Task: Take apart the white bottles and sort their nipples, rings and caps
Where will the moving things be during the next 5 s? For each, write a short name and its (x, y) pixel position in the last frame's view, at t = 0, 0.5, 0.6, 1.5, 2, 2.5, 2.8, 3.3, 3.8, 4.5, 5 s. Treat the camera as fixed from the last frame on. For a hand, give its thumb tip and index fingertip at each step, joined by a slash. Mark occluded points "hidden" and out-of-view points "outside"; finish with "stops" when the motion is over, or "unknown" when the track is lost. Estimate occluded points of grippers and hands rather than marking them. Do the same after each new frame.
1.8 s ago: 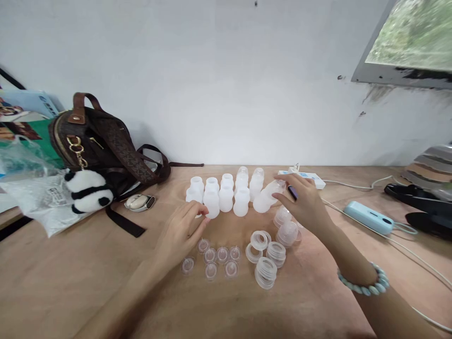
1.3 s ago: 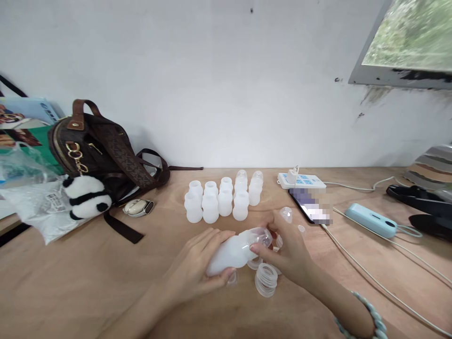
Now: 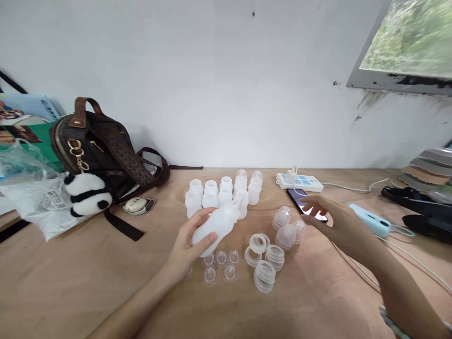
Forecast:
white bottle: (213, 231) (226, 247) (225, 247) (215, 249) (221, 240) (220, 241) (217, 230) (262, 201) (255, 201) stops
translucent screw ring: (230, 214) (252, 241) (252, 242) (247, 248) (248, 235) (248, 234) (261, 232) (284, 203) (270, 199) (232, 251) (234, 260)
clear silicone nipple: (240, 202) (264, 241) (263, 242) (259, 251) (259, 234) (259, 233) (265, 234) hidden hidden (239, 252) (243, 260)
left hand: (218, 231)/(219, 214) (233, 259)/(233, 235) (233, 259)/(233, 234) (229, 251)/(224, 245) (231, 253)/(227, 231) (229, 251)/(226, 230) (225, 240)/(220, 224) (222, 237)/(214, 207) (220, 234)/(220, 217) (239, 248)/(244, 259) (240, 254)/(238, 267)
right hand: (300, 215)/(298, 207) (241, 241)/(249, 242) (242, 240)/(248, 242) (242, 259)/(239, 235) (246, 249)/(243, 214) (246, 246)/(241, 218) (257, 235)/(249, 219) (276, 209)/(278, 210) (261, 204)/(261, 194) (237, 265)/(232, 255) (230, 282)/(227, 251)

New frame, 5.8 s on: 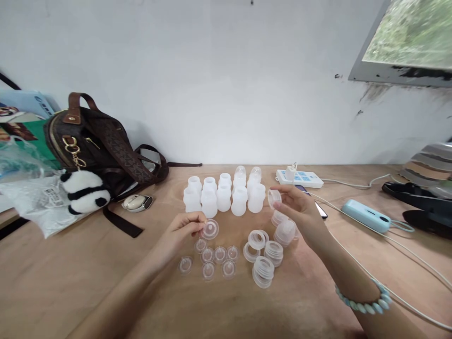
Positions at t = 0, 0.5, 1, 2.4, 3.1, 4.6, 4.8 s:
white bottle: (239, 183) (239, 183) (239, 183) (220, 239) (218, 234) (222, 239) (221, 237)
clear dome cap: (240, 172) (240, 172) (240, 172) (264, 227) (274, 191) hidden hidden
translucent screw ring: (274, 199) (260, 248) (258, 239) stops
clear silicone nipple: (210, 229) (201, 244) (194, 255) stops
clear silicone nipple: hidden hidden hidden hidden (257, 219) (262, 230) (262, 227)
right hand: (272, 203)/(270, 191) (268, 261)/(255, 248) (266, 245)/(254, 238) (253, 224)/(256, 223) (289, 182)/(285, 186) (249, 239)/(247, 224) (252, 241)/(249, 203)

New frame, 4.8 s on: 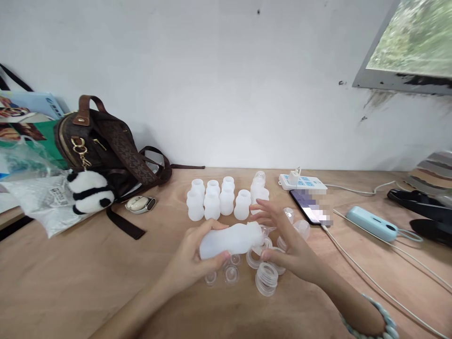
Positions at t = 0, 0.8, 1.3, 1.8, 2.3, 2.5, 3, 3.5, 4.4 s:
white bottle: (226, 242) (217, 227) (239, 222) (243, 190) (244, 186) stops
translucent screw ring: (255, 235) (261, 238) (259, 233) (248, 208) (239, 229) (229, 245) (233, 263) (271, 211) (258, 226)
clear silicone nipple: (267, 233) (271, 236) (273, 236) (261, 233) (248, 229) (236, 247) (244, 263) (227, 244) (200, 268)
left hand: (230, 251)/(228, 236) (215, 220)/(220, 231) (224, 234)/(224, 211) (218, 226)/(220, 215) (228, 234)/(232, 238) (235, 238)/(238, 254) (242, 258)/(240, 272) (224, 238)/(214, 258) (196, 258)/(194, 266)
right hand: (258, 248)/(254, 208) (262, 245)/(261, 213) (254, 237)/(253, 224) (243, 212)/(247, 209) (236, 237)/(244, 229) (233, 258)/(229, 247) (227, 283)/(228, 252) (273, 213)/(265, 209) (266, 228)/(251, 226)

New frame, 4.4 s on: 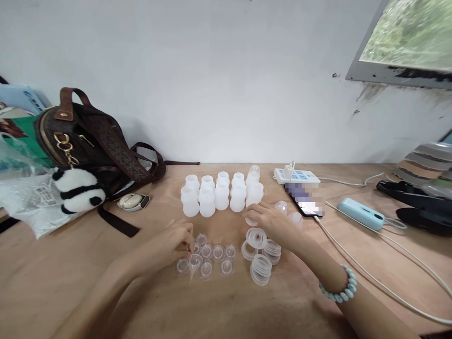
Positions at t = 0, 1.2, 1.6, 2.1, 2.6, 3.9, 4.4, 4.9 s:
white bottle: (251, 181) (251, 182) (248, 169) (217, 232) (209, 220) (217, 232) (221, 231) (204, 223)
clear dome cap: (254, 171) (254, 171) (286, 158) (260, 220) (321, 179) hidden hidden hidden
translucent screw ring: (252, 219) (264, 226) stops
translucent screw ring: hidden hidden (273, 162) (246, 223) (232, 206) (246, 226) (247, 225) (251, 221)
clear silicone nipple: hidden hidden hidden hidden (241, 200) (257, 223) (259, 228) (261, 232)
left hand: (191, 253)/(189, 261) (202, 223)/(198, 234) (210, 227)/(207, 197) (215, 243)/(218, 222) (203, 219)/(209, 214) (216, 238)/(220, 226) (223, 244)/(226, 220) (197, 210)/(209, 230)
right hand: (261, 221)/(246, 220) (253, 173)/(254, 167) (279, 159)/(276, 157) (250, 217)/(255, 225) (309, 184)/(310, 174) (245, 229)/(241, 219) (246, 220)/(240, 218) (255, 230)/(243, 223)

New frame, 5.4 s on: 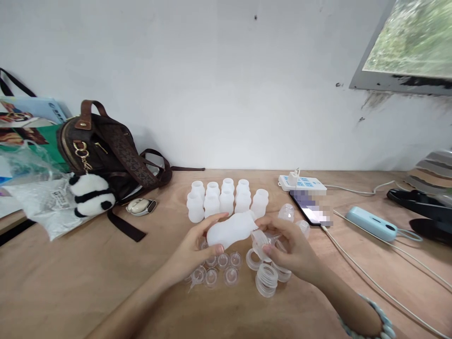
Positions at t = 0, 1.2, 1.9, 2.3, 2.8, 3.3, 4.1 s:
white bottle: (231, 230) (262, 188) stops
translucent screw ring: (260, 244) (259, 208) (229, 250) (228, 257) (233, 261) (279, 201) (269, 233)
clear silicone nipple: (270, 245) (265, 206) (235, 251) (238, 259) (243, 258) (210, 227) (217, 245)
left hand: (227, 244)/(227, 217) (219, 232)/(224, 224) (236, 249)/(238, 257) (238, 257)/(234, 264) (232, 258)/(226, 268) (204, 227)/(201, 236) (212, 239)/(212, 247)
right hand: (260, 242)/(254, 228) (253, 214)/(259, 205) (237, 259)/(235, 257) (234, 271)/(231, 255) (235, 281)/(231, 250) (285, 199)/(277, 197) (275, 234)/(266, 232)

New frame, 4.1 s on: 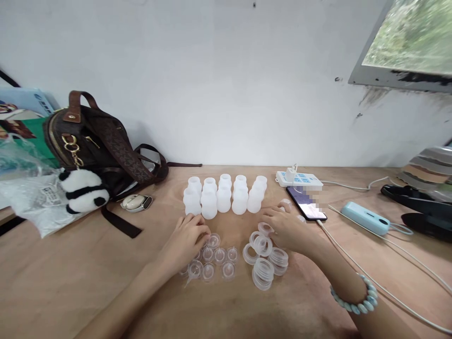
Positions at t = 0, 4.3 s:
left hand: (208, 234)/(209, 243) (186, 214)/(184, 221)

